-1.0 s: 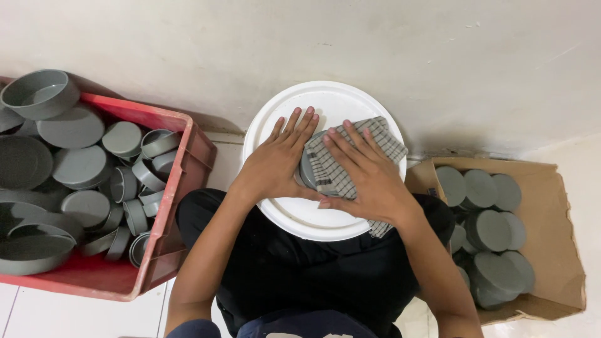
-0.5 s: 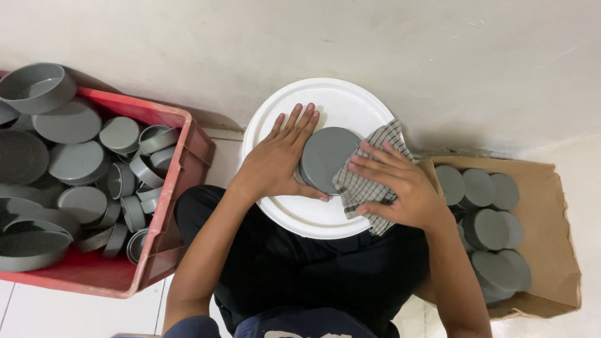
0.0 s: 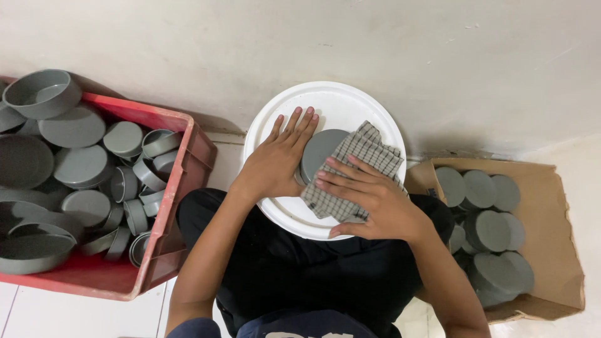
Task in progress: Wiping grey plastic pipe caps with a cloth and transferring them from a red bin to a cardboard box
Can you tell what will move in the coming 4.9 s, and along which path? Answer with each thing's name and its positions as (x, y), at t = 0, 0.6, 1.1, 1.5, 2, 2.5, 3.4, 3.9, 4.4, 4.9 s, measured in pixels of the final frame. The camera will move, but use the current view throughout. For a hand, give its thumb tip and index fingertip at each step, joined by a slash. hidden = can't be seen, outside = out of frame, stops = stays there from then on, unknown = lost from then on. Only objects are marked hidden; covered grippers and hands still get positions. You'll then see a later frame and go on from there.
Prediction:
checked grey cloth: (355, 177) (350, 166) (369, 172) (356, 173) (353, 166) (373, 173) (351, 167) (370, 168) (361, 163) (363, 154)
grey plastic pipe cap: (331, 161) (331, 162) (331, 162) (330, 160) (331, 161) (332, 161) (327, 157) (328, 156) (329, 153) (328, 147)
left hand: (310, 192)/(317, 118) (314, 197)/(315, 117) (327, 204)/(317, 116) (315, 196)/(317, 117) (313, 196)/(316, 117) (329, 204)/(318, 118) (315, 202)/(313, 118) (318, 198)/(317, 121) (318, 196)/(318, 120) (323, 188)/(317, 115)
right hand: (325, 238)/(316, 186) (307, 207)/(303, 143) (334, 189)/(333, 140) (332, 216)/(320, 183) (311, 202)/(313, 147) (346, 165)/(334, 138) (319, 194)/(305, 163) (355, 154)/(341, 138) (332, 209)/(325, 170) (334, 170)/(325, 146)

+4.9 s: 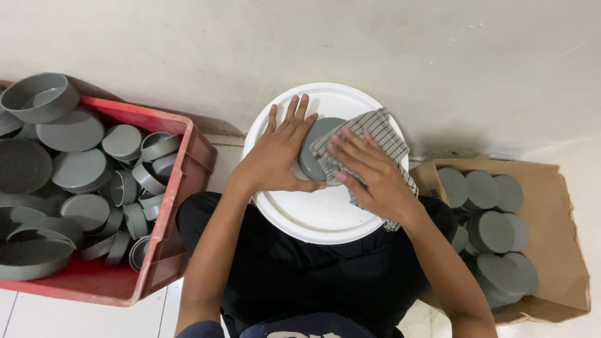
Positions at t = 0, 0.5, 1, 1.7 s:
grey plastic pipe cap: (329, 150) (333, 160) (331, 161) (332, 168)
left hand: (324, 193)/(318, 118) (329, 206)/(333, 128) (327, 204)/(334, 130) (327, 211)/(338, 132)
right hand: (336, 174)/(326, 149) (334, 199)/(334, 140) (344, 181)/(338, 165) (346, 178)/(333, 144)

